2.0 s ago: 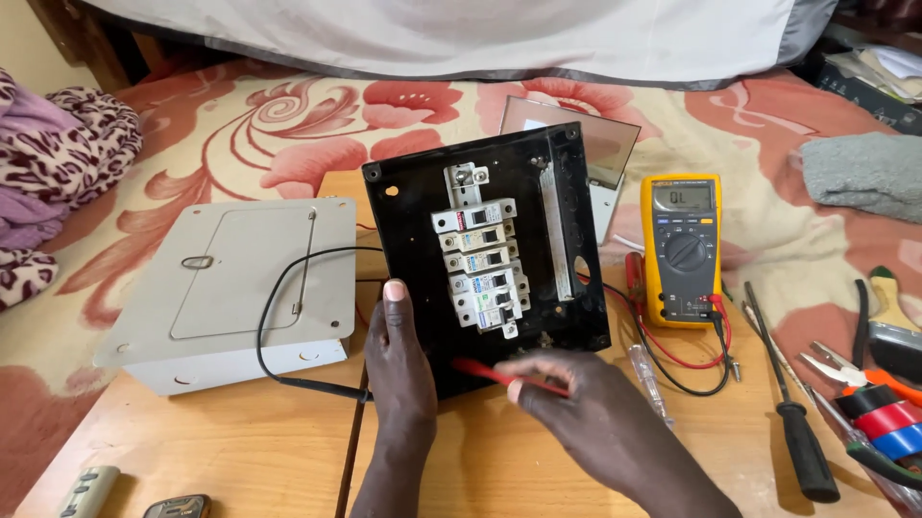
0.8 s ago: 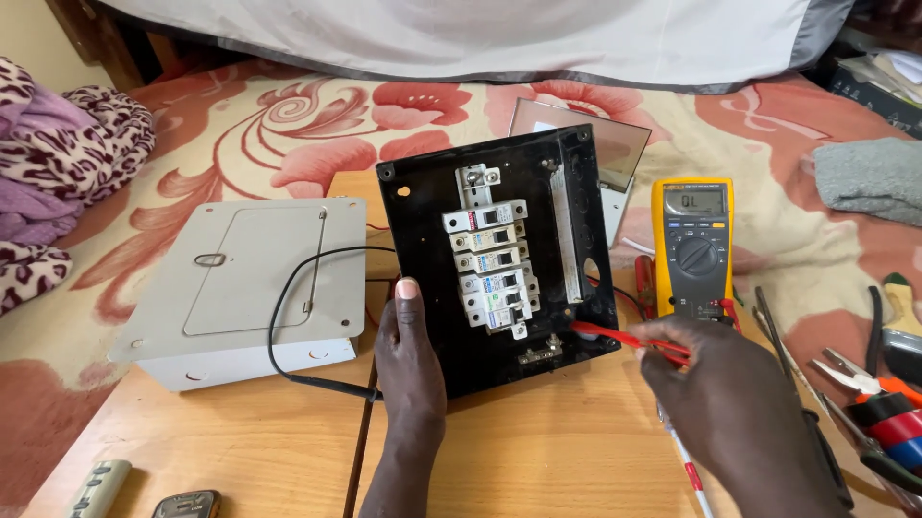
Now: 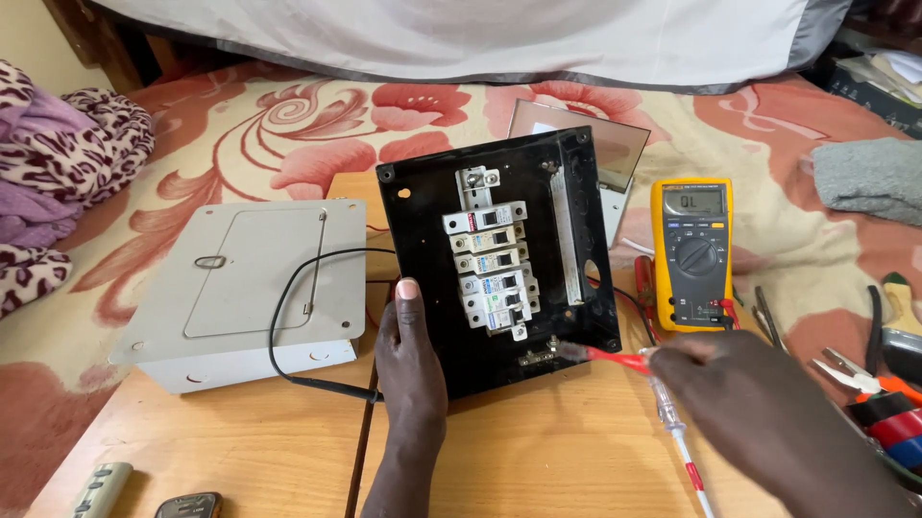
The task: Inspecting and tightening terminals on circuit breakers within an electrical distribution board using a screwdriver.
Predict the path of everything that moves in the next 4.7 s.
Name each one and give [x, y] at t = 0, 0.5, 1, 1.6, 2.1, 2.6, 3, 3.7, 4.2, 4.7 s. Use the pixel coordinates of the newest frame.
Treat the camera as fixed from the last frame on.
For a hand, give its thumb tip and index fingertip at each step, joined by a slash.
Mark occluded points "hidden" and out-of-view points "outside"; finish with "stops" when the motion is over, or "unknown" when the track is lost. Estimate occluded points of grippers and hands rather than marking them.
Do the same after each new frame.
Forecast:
black distribution box with circuit breakers: [497, 260] [498, 261] [495, 261] [496, 259] [495, 260] [501, 270] [538, 290] [517, 268] [478, 284] [481, 304]
red toothbrush: [627, 360] [635, 351] [667, 329] [634, 347] [716, 308] [658, 312] [669, 310] hidden hidden hidden
left hand: [403, 285]/[412, 284] [406, 283]/[413, 281] [403, 282]/[413, 282] [406, 284]/[416, 281] [425, 284]/[399, 298] [417, 273]/[434, 313] [439, 269]/[440, 280] [323, 303]/[419, 287] [392, 294]/[384, 284] [378, 270]/[422, 266]
right hand: [664, 356]/[703, 391] [633, 360]/[615, 341] [656, 320]/[643, 343] [643, 339]/[604, 348] [727, 276]/[705, 293] [626, 286]/[623, 268] [617, 298]/[617, 282] [607, 290]/[599, 299] [603, 268]/[598, 283] [612, 291]/[612, 294]

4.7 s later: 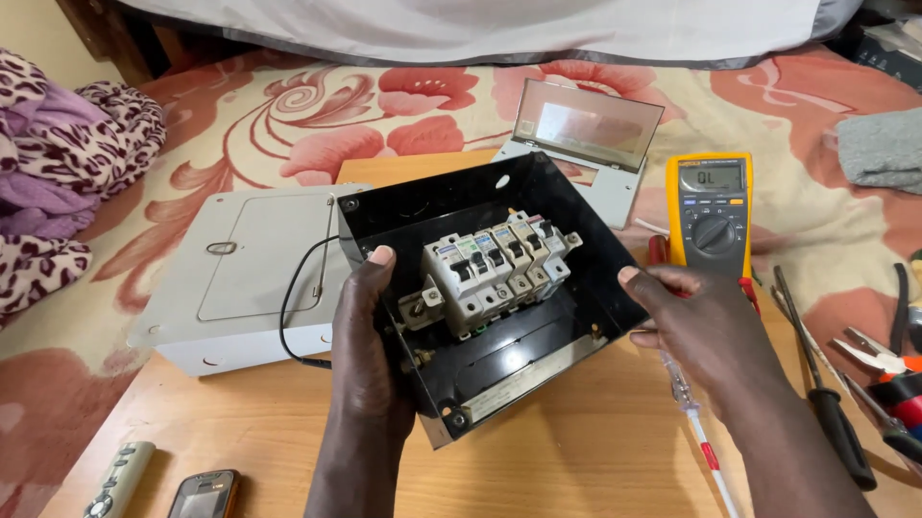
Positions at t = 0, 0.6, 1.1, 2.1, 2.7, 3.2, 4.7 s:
black distribution box with circuit breakers: [490, 285] [504, 245] [497, 243] [476, 238] [480, 233] [488, 230] [478, 234]
red toothbrush: hidden hidden hidden [623, 273] [611, 281] [583, 327] [607, 300]
left hand: [384, 250]/[429, 247] [295, 292]/[392, 246] [486, 250]/[426, 223] [477, 283]/[431, 247] [458, 284]/[432, 229] [449, 281]/[385, 202] [417, 274]/[373, 247]
right hand: [624, 271]/[623, 274] [622, 289]/[603, 306] [610, 316]/[581, 329] [660, 303]/[636, 310] [638, 284]/[623, 329] [615, 338]/[607, 346] [615, 306]/[603, 293]

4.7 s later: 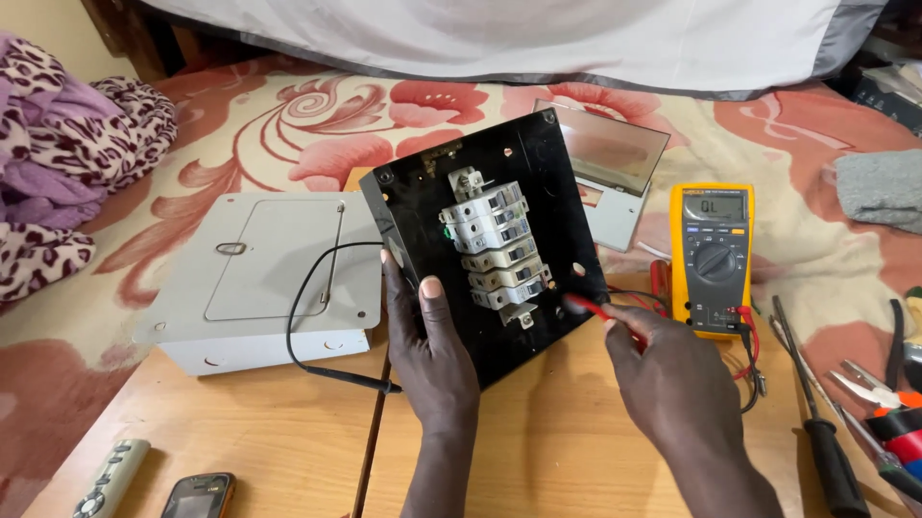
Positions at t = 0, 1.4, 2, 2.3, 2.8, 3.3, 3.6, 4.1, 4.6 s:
black distribution box with circuit breakers: [487, 248] [523, 249] [538, 244] stops
red toothbrush: [609, 319] [548, 353] [507, 358] [540, 372] [574, 345] [569, 346] [561, 348] [532, 368] [543, 376]
left hand: [426, 284]/[383, 254] [463, 279]/[427, 258] [479, 282]/[437, 255] stops
right hand: [618, 326]/[605, 312] [552, 355]/[544, 354] [521, 364]/[512, 361] [553, 371]/[544, 376] [572, 349]/[567, 341] [572, 354]/[561, 341] [561, 354]/[553, 349] [550, 370]/[536, 368] [560, 372]/[546, 375]

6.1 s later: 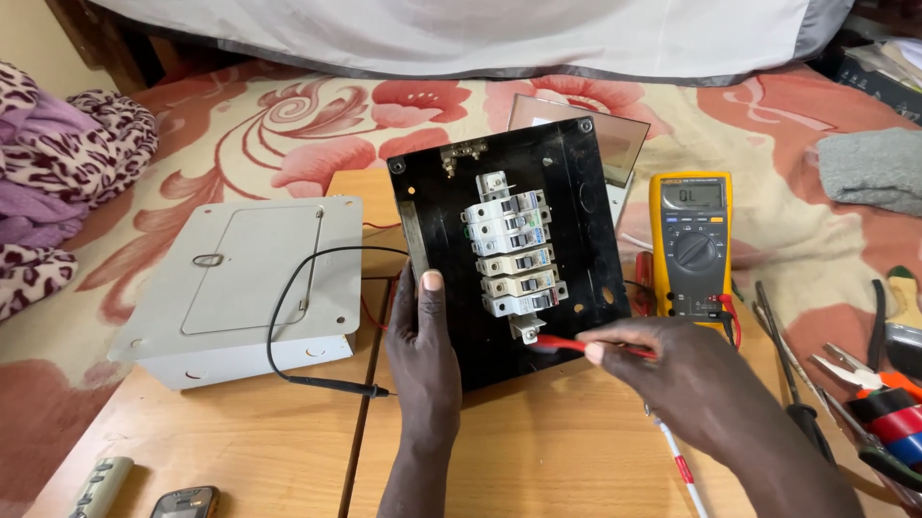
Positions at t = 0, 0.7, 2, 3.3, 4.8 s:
red toothbrush: [591, 347] [564, 356] [627, 341] [591, 348] [587, 354]
right hand: [591, 350]/[579, 347] [568, 357]/[563, 359] [639, 349]/[625, 347] [606, 344]/[593, 352] [588, 362]/[581, 362]

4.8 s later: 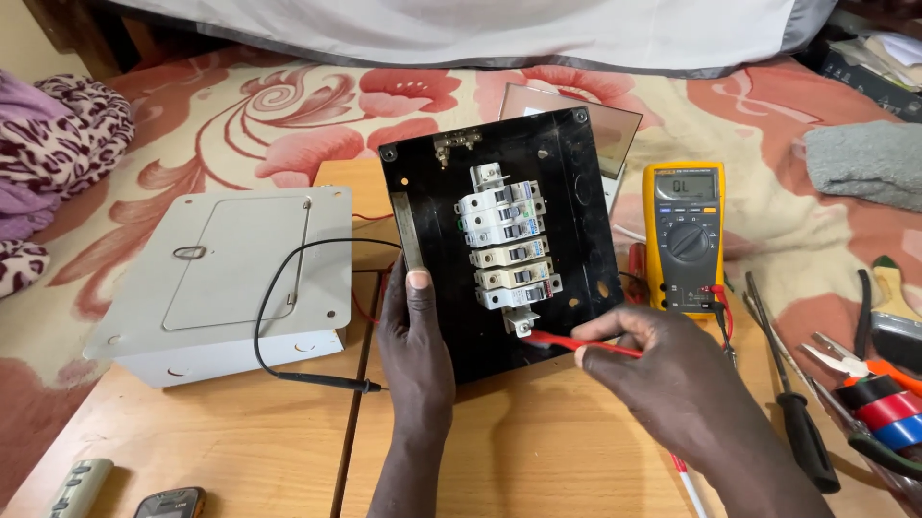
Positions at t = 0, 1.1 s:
red toothbrush: [582, 345] [490, 371]
right hand: [583, 354]/[575, 354] [500, 364]/[490, 373]

